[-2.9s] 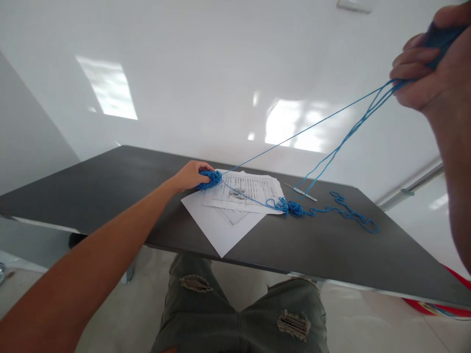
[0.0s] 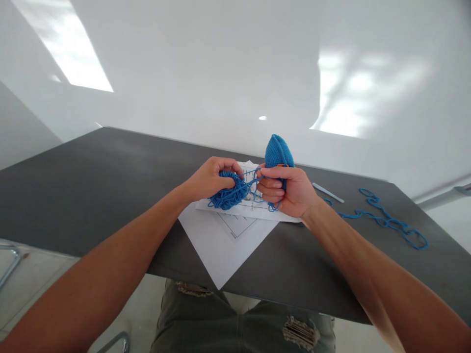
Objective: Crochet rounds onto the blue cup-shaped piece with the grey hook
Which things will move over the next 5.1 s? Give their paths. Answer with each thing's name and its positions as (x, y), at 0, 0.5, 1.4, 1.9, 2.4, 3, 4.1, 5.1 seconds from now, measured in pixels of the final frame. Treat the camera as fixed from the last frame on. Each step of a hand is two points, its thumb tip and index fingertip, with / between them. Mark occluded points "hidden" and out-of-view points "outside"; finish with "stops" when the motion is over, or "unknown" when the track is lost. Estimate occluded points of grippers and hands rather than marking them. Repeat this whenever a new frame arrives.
blue crocheted cup-shaped piece: (279, 159) (278, 161) (270, 168) (268, 170) (265, 176) (262, 187) (253, 189) (248, 202)
blue yarn ball: (229, 191) (226, 218) stops
left hand: (235, 185)/(242, 181) (246, 179)/(254, 167) (239, 173)/(236, 168) (243, 180)/(247, 178) (252, 185)/(252, 161) (250, 184)/(258, 161) (259, 200)/(255, 181) (251, 213)/(252, 201)
right hand: (259, 172)/(262, 175) (259, 177)/(258, 180) (253, 184)/(255, 188) (251, 188)/(257, 189) (254, 179)/(254, 199) (257, 185)/(254, 215) (269, 158)/(248, 205) (248, 188)/(247, 185)

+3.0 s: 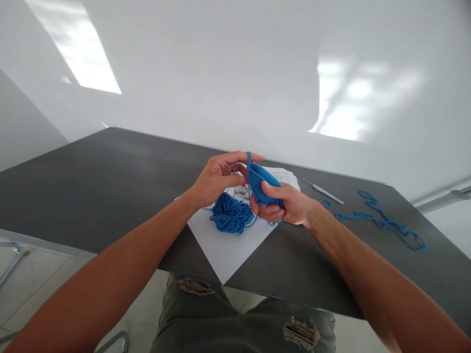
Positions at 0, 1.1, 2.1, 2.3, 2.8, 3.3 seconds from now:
blue crocheted cup-shaped piece: (265, 185) (256, 187) (252, 200) (252, 200) (239, 177) (227, 155)
left hand: (254, 182)/(261, 161) (262, 198)/(258, 180) (255, 210)/(256, 199) (255, 209)/(255, 199) (245, 172)/(245, 165) (219, 128)/(225, 152)
right hand: (261, 183)/(257, 212) (273, 158)/(251, 203) (251, 186)/(251, 183) (251, 185)/(253, 184) (274, 196)/(275, 190) (273, 209)/(273, 208)

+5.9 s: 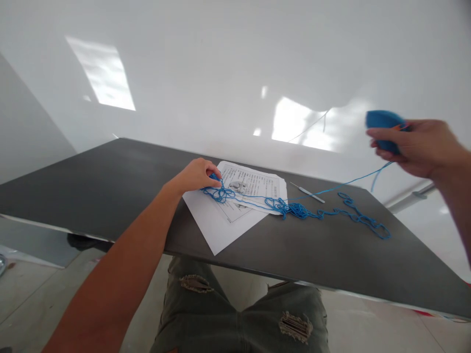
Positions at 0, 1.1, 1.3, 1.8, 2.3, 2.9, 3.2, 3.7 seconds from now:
blue crocheted cup-shaped piece: (386, 130) (247, 191) (256, 182) (308, 133) (336, 108) (331, 121) (297, 135) (241, 177)
left hand: (221, 185)/(220, 180) (220, 186)/(219, 189) (221, 182)/(220, 184) (218, 170)/(217, 173) (211, 161)/(209, 164) (209, 158)/(208, 159) (211, 160)/(210, 161) (212, 161)/(212, 163)
right hand: (343, 139)/(362, 142) (256, 200)/(258, 198) (265, 193)/(267, 192) (292, 149)/(295, 141) (319, 138)/(327, 128) (309, 111)/(316, 117) (276, 143)/(280, 145) (240, 191)/(244, 189)

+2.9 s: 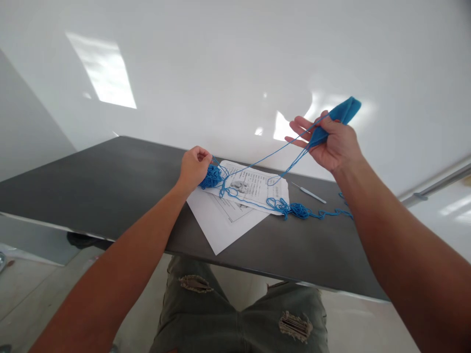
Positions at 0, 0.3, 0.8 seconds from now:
blue crocheted cup-shaped piece: (335, 121) (299, 135) (242, 177)
right hand: (313, 111)/(320, 117) (278, 142)/(283, 144) (241, 191)/(245, 189)

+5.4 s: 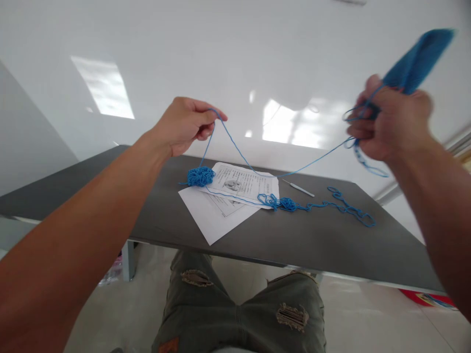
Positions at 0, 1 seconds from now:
blue crocheted cup-shaped piece: (412, 71) (301, 73)
left hand: (211, 126)/(219, 129) (256, 68)/(271, 61)
right hand: (377, 67)/(396, 90) (258, 66)/(266, 92)

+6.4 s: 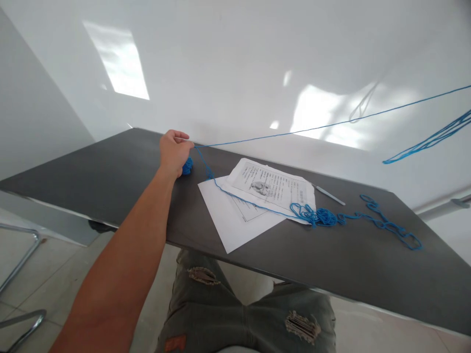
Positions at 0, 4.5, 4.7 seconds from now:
left hand: (192, 148)/(187, 139) (268, 173)/(283, 149) (268, 170)/(285, 150)

